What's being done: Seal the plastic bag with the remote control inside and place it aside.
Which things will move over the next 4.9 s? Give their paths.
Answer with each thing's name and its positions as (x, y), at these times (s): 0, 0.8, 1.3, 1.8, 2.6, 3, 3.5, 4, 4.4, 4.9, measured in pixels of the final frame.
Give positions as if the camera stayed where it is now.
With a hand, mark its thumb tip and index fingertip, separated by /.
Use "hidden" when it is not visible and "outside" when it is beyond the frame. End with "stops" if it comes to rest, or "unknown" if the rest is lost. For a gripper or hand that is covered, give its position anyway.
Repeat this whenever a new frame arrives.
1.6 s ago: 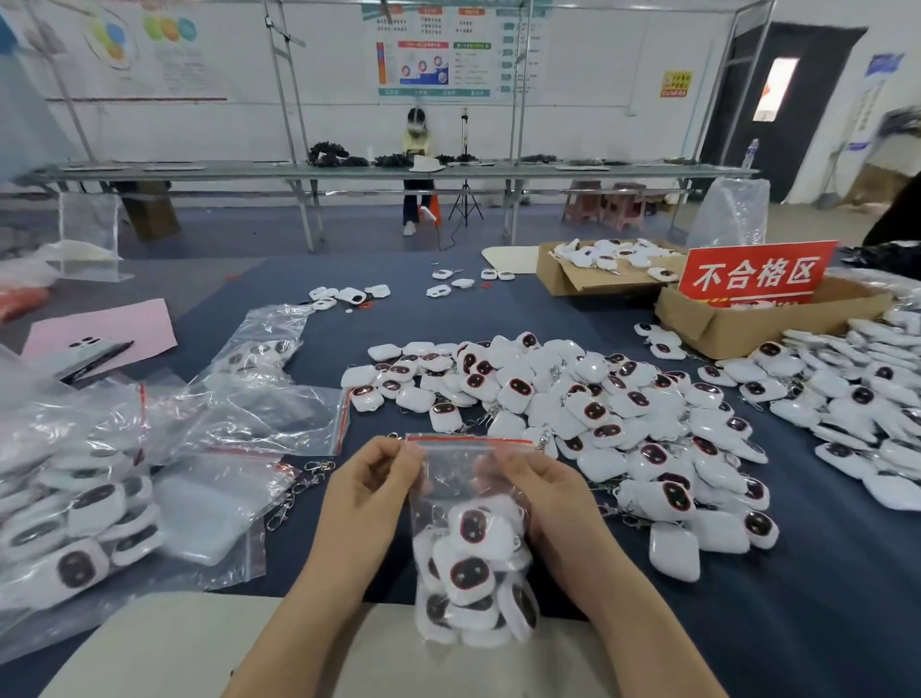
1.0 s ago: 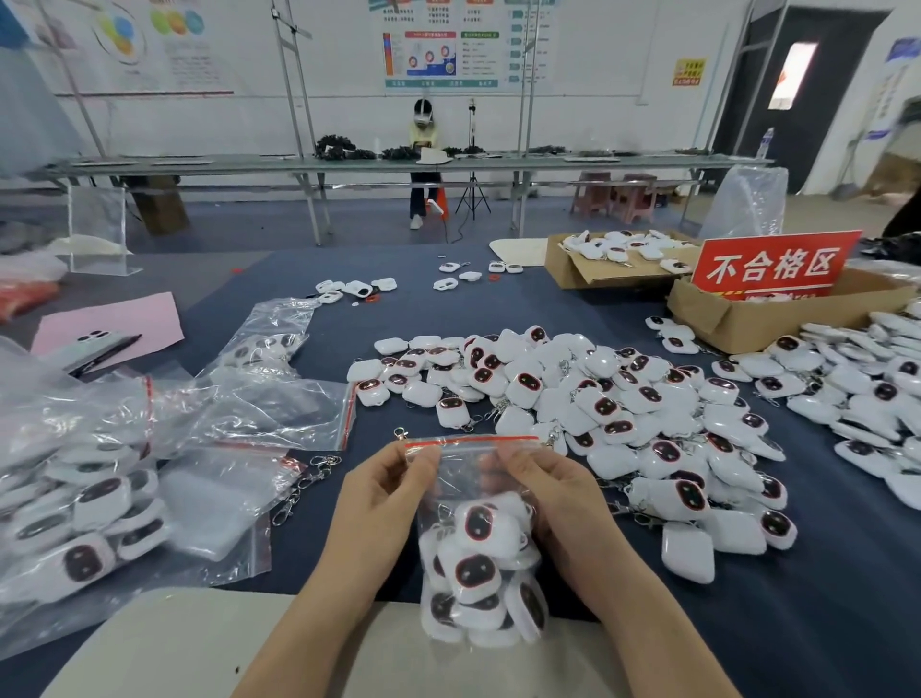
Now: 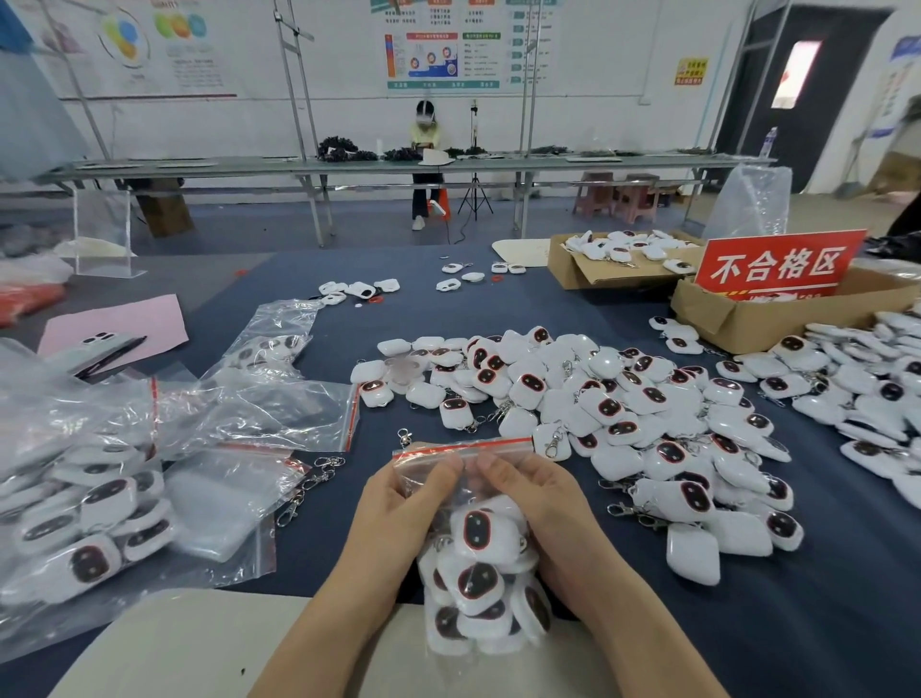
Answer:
left hand: (460, 456)/(474, 458) (464, 455)/(486, 470) (462, 462)/(481, 468) (463, 457)/(478, 465) (460, 457)/(475, 464) (457, 455)/(473, 461) (464, 454)/(467, 445) (478, 458)/(476, 470) (480, 468)/(477, 478) (479, 468)/(469, 477)
right hand: (477, 459)/(464, 466) (466, 462)/(457, 472) (470, 461)/(460, 469) (479, 461)/(468, 470) (497, 448)/(481, 466) (507, 441)/(490, 456) (496, 442)/(484, 447) (479, 449)/(475, 460) (507, 445)/(499, 458) (490, 450)/(477, 456)

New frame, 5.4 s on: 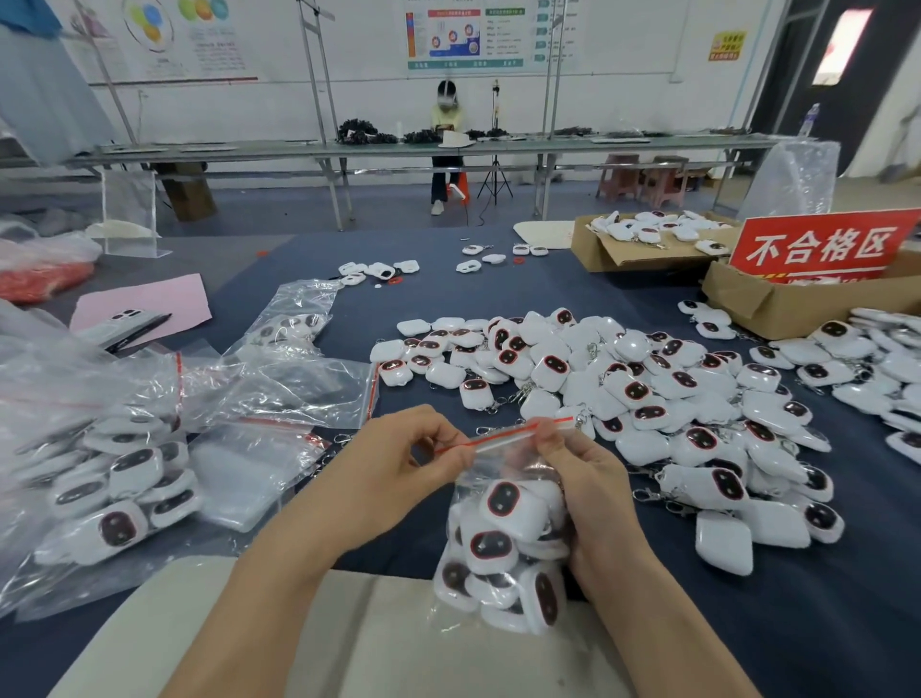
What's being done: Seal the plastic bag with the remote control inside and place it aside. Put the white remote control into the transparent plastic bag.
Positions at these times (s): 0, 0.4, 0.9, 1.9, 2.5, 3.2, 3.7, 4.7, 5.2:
clear zip bag full of white remotes: (502, 530) (505, 526) (505, 519) (508, 477) (223, 445) (185, 438) stops
clear zip bag with red strip: (299, 391) (299, 391) (299, 391) (299, 391) (299, 391) (308, 391) (367, 356) (604, 609) (597, 619)
left hand: (470, 454)/(467, 460) (463, 448)/(444, 455) (482, 413)/(513, 430) (507, 472)/(500, 474) (212, 403)/(201, 415) (370, 422)/(347, 395) (376, 370)/(373, 381) (518, 534)/(511, 582) (481, 476)/(465, 527)
right hand: (532, 420)/(515, 435) (557, 414)/(523, 427) (562, 404)/(526, 405) (526, 413)/(493, 426) (373, 422)/(398, 390) (511, 477)/(485, 445) (526, 467)/(497, 446) (569, 505)/(545, 490) (615, 440)/(585, 426)

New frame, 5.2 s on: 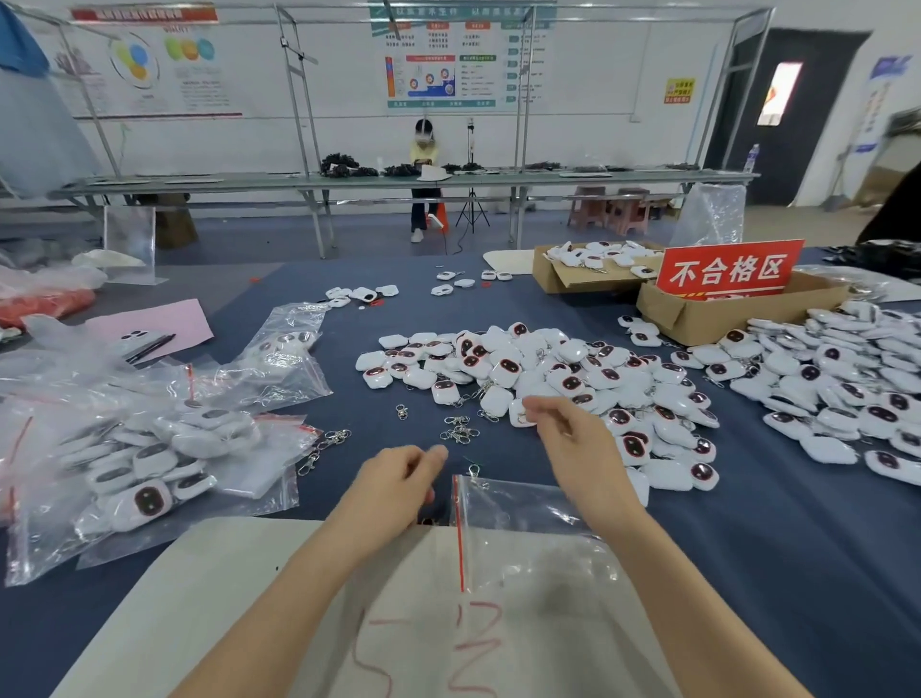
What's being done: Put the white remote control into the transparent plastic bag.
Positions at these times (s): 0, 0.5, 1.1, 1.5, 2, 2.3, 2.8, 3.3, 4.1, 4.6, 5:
white remote control with keychain: (532, 386) (532, 389) (458, 421) (456, 428) (456, 437) (457, 437) (458, 435) (457, 433) (463, 422) (461, 422) (462, 429)
left hand: (443, 445)/(432, 486) (416, 419)/(435, 431) (450, 426)/(454, 422) (446, 426)/(456, 429) (453, 434)/(459, 439) (453, 431)/(462, 438) (459, 443)/(467, 428) (461, 441)/(467, 427) (456, 432)/(449, 394) (458, 435)/(458, 400) (452, 429)/(458, 412)
right hand: (542, 414)/(519, 404) (515, 405)/(526, 396) (467, 398)/(451, 423) (464, 418)/(444, 407) (464, 429)/(444, 418) (464, 428)/(446, 417) (464, 428)/(448, 417) (465, 426)/(449, 414) (466, 432)/(460, 391) (466, 430)/(451, 401) (469, 422)/(453, 408)

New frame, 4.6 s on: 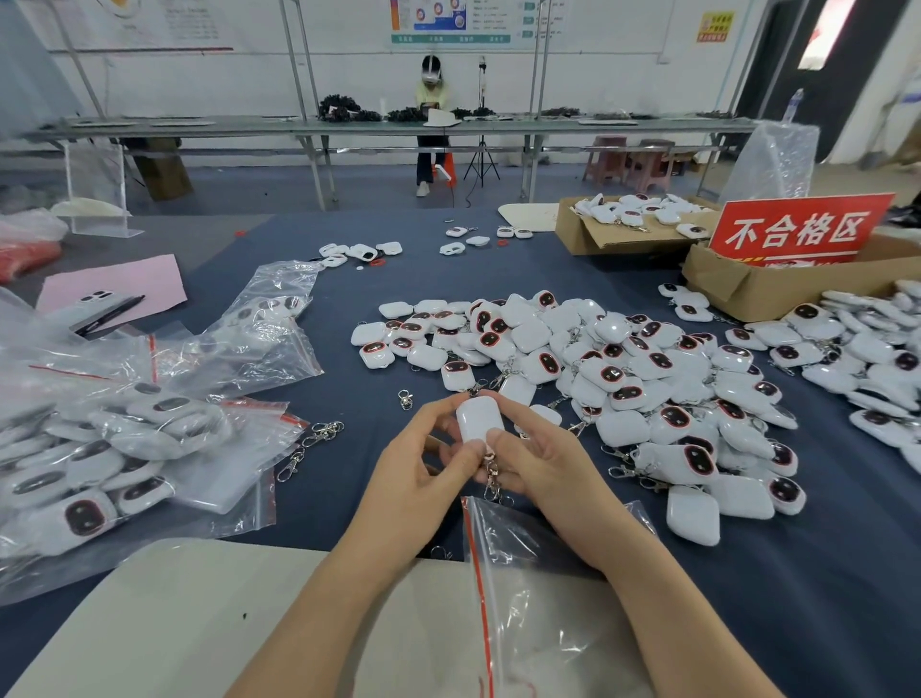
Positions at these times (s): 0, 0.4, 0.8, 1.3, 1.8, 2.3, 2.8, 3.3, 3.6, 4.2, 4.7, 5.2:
clear zip bag with red strip: (567, 596) (567, 596) (567, 596) (567, 596) (567, 596) (567, 596) (567, 596) (567, 596) (567, 596) (567, 596) (587, 633) (602, 638)
white remote control with keychain: (481, 423) (482, 432) (484, 441) (480, 439) (480, 426) (479, 421) (476, 428) (469, 438) (480, 425) (457, 421) (414, 561) (468, 583)
left hand: (477, 440)/(478, 395) (469, 433)/(479, 412) (468, 433)/(479, 424) (467, 421)/(475, 415) (473, 430)/(476, 399) (477, 437)/(474, 396) (462, 424)/(470, 409) (458, 426)/(466, 419) (469, 420)/(484, 400) (473, 427)/(465, 390) (413, 548)/(408, 541) (471, 565)/(461, 565)
right hand: (487, 432)/(469, 395) (492, 422)/(471, 403) (486, 426)/(473, 415) (486, 425)/(468, 410) (488, 431)/(472, 396) (483, 437)/(462, 402) (484, 424)/(463, 411) (476, 432)/(467, 414) (496, 421)/(483, 394) (491, 421)/(482, 380) (500, 497)/(476, 469) (502, 505)/(481, 484)

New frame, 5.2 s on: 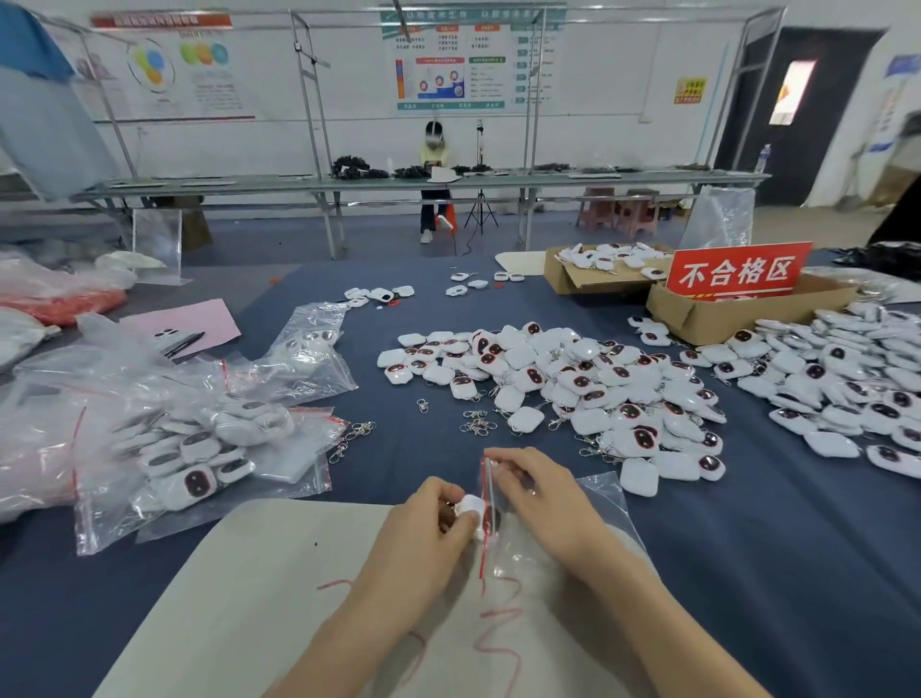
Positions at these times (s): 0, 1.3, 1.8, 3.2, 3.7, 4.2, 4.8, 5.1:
clear zip bag with red strip: (558, 530) (560, 525) (527, 529) stops
white remote control with keychain: (473, 518) (521, 546) (531, 569) stops
white remote control with keychain: (525, 419) (525, 419) (524, 420) (481, 426) (486, 431) stops
left hand: (475, 504)/(468, 504) (492, 507)/(507, 496) (436, 447)/(453, 435) (472, 413)/(481, 402) (478, 424)/(489, 415) (478, 426)/(489, 418) (481, 424)/(491, 414) (487, 431)/(496, 413)
right hand: (497, 469)/(482, 456) (517, 445)/(509, 438) (519, 431)/(522, 401) (496, 421)/(488, 409) stops

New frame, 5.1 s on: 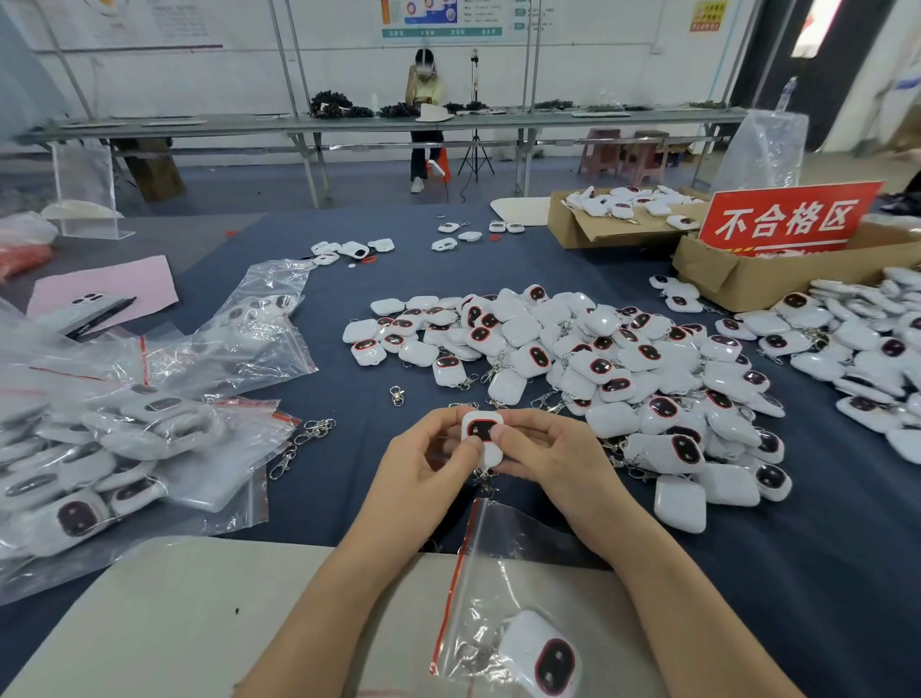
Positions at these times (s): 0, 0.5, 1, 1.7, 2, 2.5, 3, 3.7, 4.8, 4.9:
left hand: (478, 439)/(490, 416) (482, 446)/(483, 418) (485, 428)/(495, 396) (479, 443)/(481, 403) (476, 442)/(478, 414) (479, 432)/(479, 405) (467, 436)/(472, 427) (467, 421)/(473, 417) (480, 428)/(486, 421) (472, 430)/(485, 421)
right hand: (489, 430)/(482, 418) (487, 429)/(475, 414) (499, 422)/(487, 401) (490, 439)/(474, 409) (493, 435)/(473, 405) (486, 434)/(476, 392) (484, 431)/(472, 407) (485, 428)/(477, 408) stops

